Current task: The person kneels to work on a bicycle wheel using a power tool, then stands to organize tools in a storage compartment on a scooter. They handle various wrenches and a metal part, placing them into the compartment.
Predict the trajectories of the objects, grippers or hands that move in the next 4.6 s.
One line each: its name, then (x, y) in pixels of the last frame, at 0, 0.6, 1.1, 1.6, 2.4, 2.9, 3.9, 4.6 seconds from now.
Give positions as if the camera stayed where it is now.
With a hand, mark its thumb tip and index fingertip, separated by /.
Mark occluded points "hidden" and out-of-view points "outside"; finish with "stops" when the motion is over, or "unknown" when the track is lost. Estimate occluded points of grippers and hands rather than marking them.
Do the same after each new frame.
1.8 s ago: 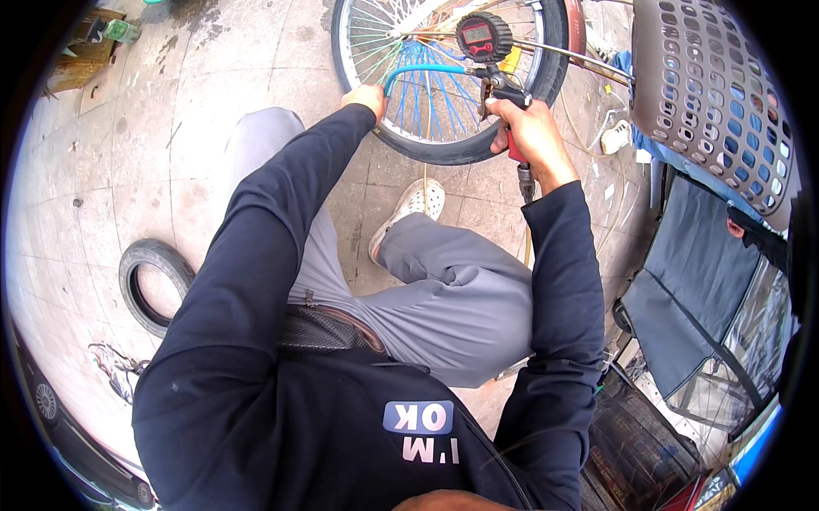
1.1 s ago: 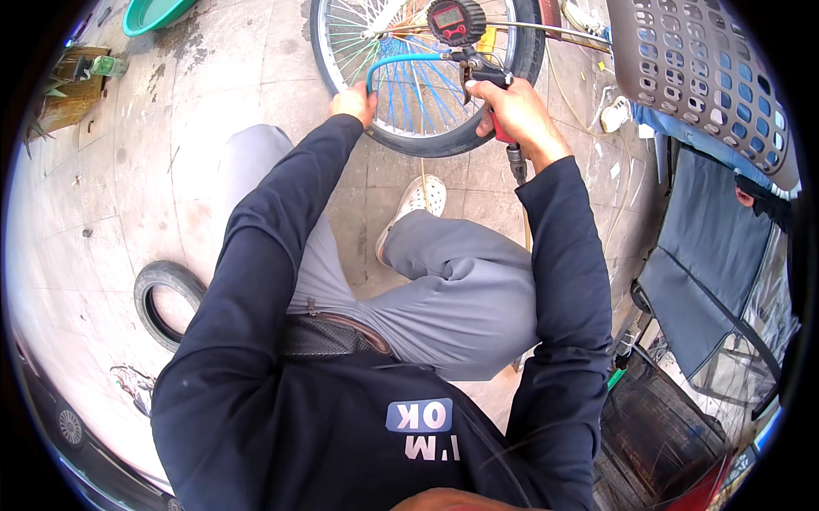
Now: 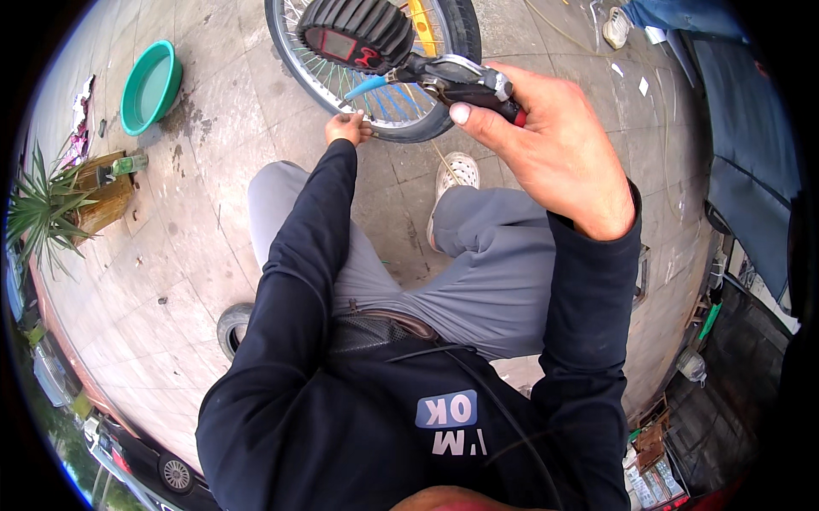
tire inflator gun with gauge and blue hose: (416, 69) (407, 97) (398, 93) (398, 88) (391, 86) (374, 80) (374, 73) (362, 74)
thin yellow air supply hose: (443, 160) (447, 149) (460, 149) (465, 148) (471, 150) hidden hidden hidden
right hand: (468, 114)/(476, 100) (467, 131)/(479, 120) (464, 123)/(475, 109) (471, 120)/(479, 104) (464, 118)/(477, 96) (461, 121)/(472, 95) (484, 115)/(494, 103) (488, 113)/(495, 108)

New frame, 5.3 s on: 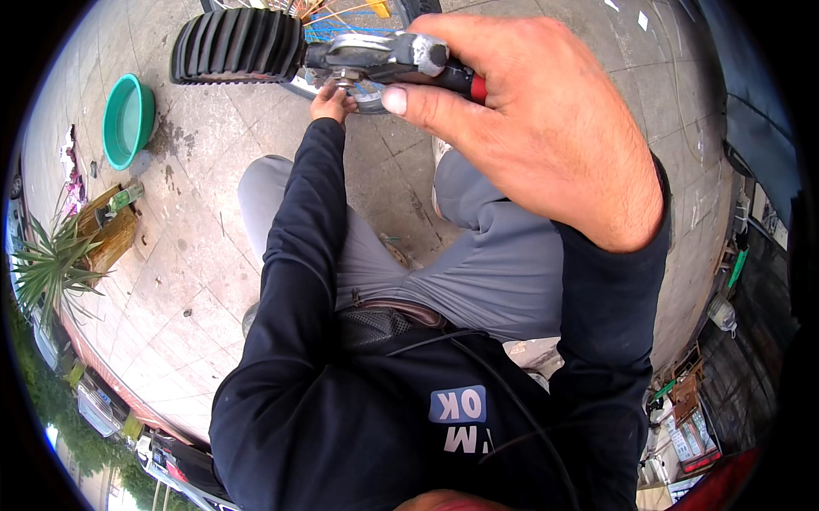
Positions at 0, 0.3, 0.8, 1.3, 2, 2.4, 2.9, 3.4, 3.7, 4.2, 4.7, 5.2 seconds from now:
tire inflator gun with gauge and blue hose: (325, 56) (325, 53) (357, 57) (395, 48) (411, 50) (402, 51) (395, 53) (396, 57) (403, 54) (332, 81) (161, 184) (200, 155)
thin yellow air supply hose: hidden hidden (439, 131) (434, 130) (431, 127) (429, 127) (429, 127) (429, 129) (430, 125) (429, 131) (401, 114) (374, 100)
left hand: (343, 89)/(337, 81) (343, 88)/(340, 82) (347, 90)/(337, 92) (347, 91)/(336, 88) (351, 90)/(337, 88) (346, 93)/(336, 89) (346, 93)/(336, 86) (347, 91)/(334, 89) (352, 90)/(338, 87) (288, 95)/(289, 96) (130, 211)/(134, 190) (158, 164)/(165, 173)
right hand: (413, 86)/(433, 63) (414, 84)/(433, 58) (400, 105)/(412, 59) (399, 102)/(424, 75) (402, 101)/(421, 70) (404, 101)/(419, 71) (397, 102)/(422, 79) (398, 102)/(423, 79) (404, 96)/(423, 69) (381, 110)/(396, 85) (218, 172)/(236, 136) (285, 144)/(298, 149)

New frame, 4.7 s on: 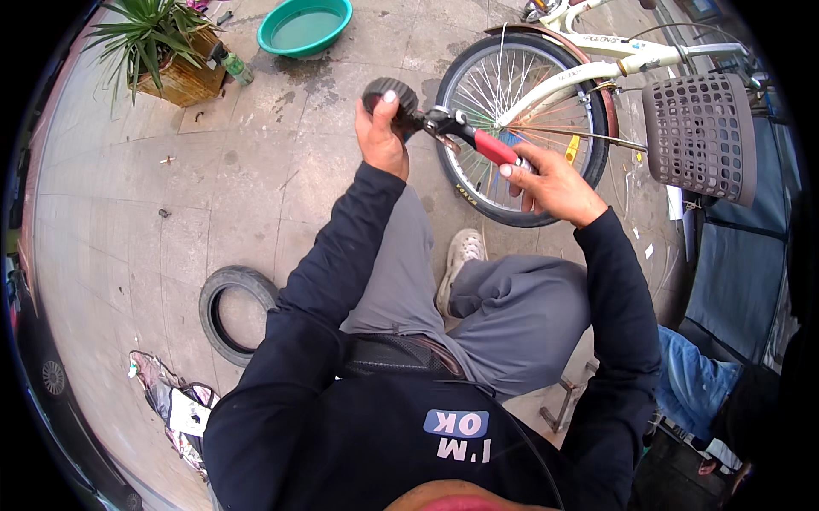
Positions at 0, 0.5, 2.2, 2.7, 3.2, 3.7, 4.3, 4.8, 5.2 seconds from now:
tire inflator gun with gauge and blue hose: (438, 121) (408, 128) outside outside outside outside outside outside outside
thin yellow air supply hose: (492, 225) (481, 204) outside hidden hidden hidden hidden hidden hidden
green spray bottle with black nozzle: (234, 65) (234, 65) (222, 439) (293, 445) outside outside outside outside outside
left hand: (386, 95)/(387, 88) (378, 93)/(352, 101) outside outside outside outside outside outside outside
right hand: (503, 171)/(506, 164) (472, 186)/(469, 195) (217, 464)/(207, 459) (306, 476)/(296, 467) outside outside outside outside outside

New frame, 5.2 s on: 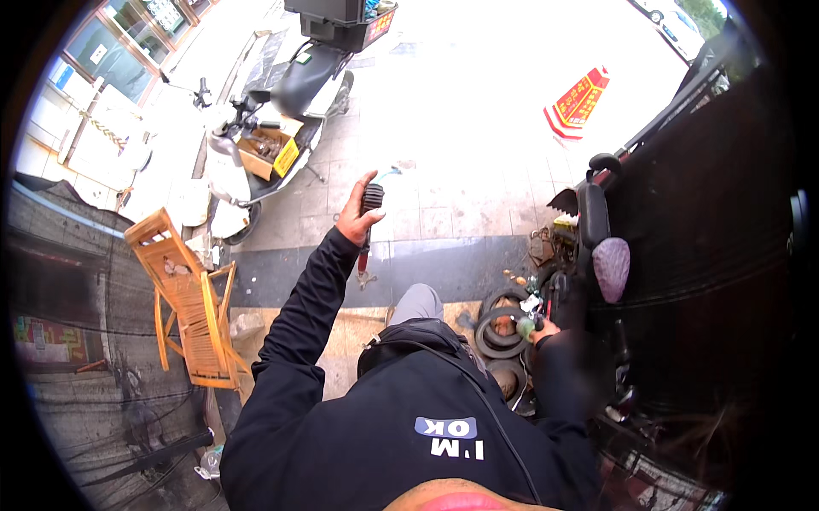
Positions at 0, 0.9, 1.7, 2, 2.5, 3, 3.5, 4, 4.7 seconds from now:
tire inflator gun with gauge and blue hose: (369, 224) outside (376, 7) outside (352, 7) stops
green spray bottle with black nozzle: (530, 326) hidden outside outside outside outside outside (365, 44) (261, 137)
left hand: (382, 213)/(373, 175) outside (388, 1)/outside outside (364, 0)/outside outside outside (375, 57)/(349, 53) (424, 177)/(430, 192)
right hand: (529, 334)/(538, 326) (524, 141)/(529, 146) outside outside outside outside outside (347, 64)/(345, 67) (257, 150)/(258, 152)

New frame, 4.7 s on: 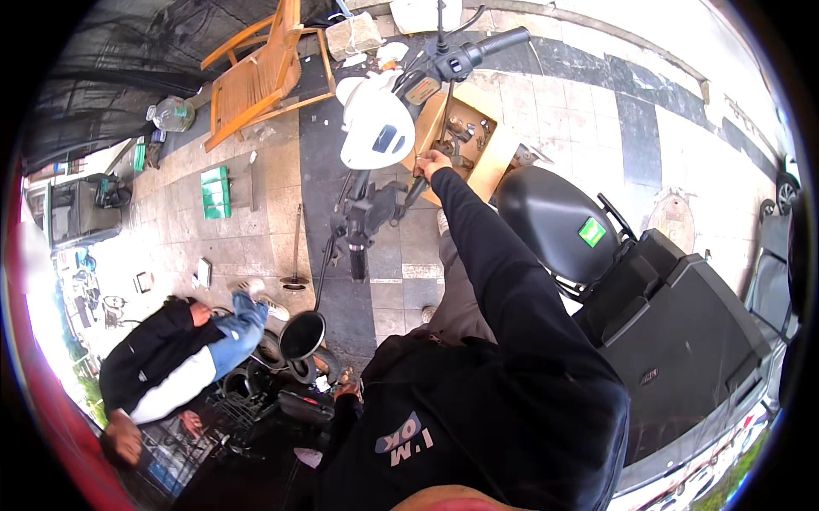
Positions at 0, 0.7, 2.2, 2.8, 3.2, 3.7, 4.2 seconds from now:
green spray bottle with black nozzle: (420, 172) (394, 140) (407, 148) (407, 148) (407, 148) hidden hidden
left hand: (356, 377)/(348, 375) (323, 355)/(318, 353) (373, 280)/(371, 275) (509, 411)/(508, 394) (618, 408)/(630, 394) (605, 331)/(613, 310) (610, 318)/(615, 301)
right hand: (412, 159)/(412, 158) (387, 143)/(390, 134) (588, 404)/(595, 401) (662, 325)/(675, 312) (650, 341)/(654, 308) (645, 376)/(657, 363) (619, 384)/(616, 376)

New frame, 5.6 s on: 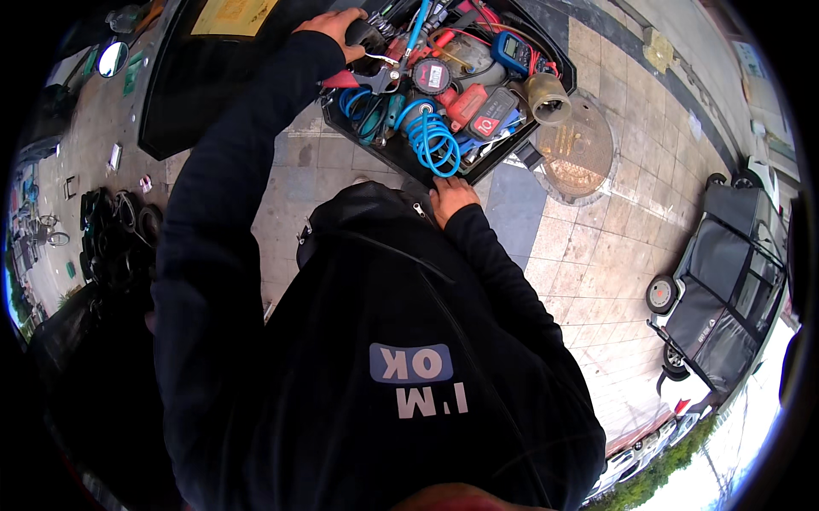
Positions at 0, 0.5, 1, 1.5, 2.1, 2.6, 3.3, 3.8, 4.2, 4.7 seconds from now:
tire inflator gun with gauge and blue hose: (389, 82) (389, 82) (389, 82) (389, 82) (389, 82) (389, 82) (407, 85) (558, 69) (544, 50) (543, 55)
wrench set in black holder: (375, 28) (310, 63) (334, 159) (411, 183) (423, 172) stops
L-shaped metal socket wrench: hidden (463, 180) (471, 241) (516, 239) (525, 240) (392, 196) (343, 111) (393, 70) (396, 79) (402, 77)
red cordless impact wrench: (435, 66) (435, 66) (435, 66) (435, 66) (435, 66) (435, 66) (435, 66) (436, 84) (438, 93) (440, 83)
left hand: (356, 45)/(363, 14) (316, 8)/outside (287, 152)/(284, 124) (390, 153)/(383, 157) (401, 161)/(391, 147) (399, 199)/(394, 160) (347, 121)/(346, 108) (404, 94)/(385, 66) (417, 102)/(393, 86) (416, 98)/(394, 86)
right hand: (435, 191)/(440, 183) (459, 190)/(464, 178) (498, 268)/(483, 249) (548, 263)/(530, 247) (557, 266)/(538, 247) (463, 228)/(438, 200) (433, 100)/(415, 55) (569, 67)/(539, 41) (545, 48)/(522, 18) (455, 113)/(454, 61)

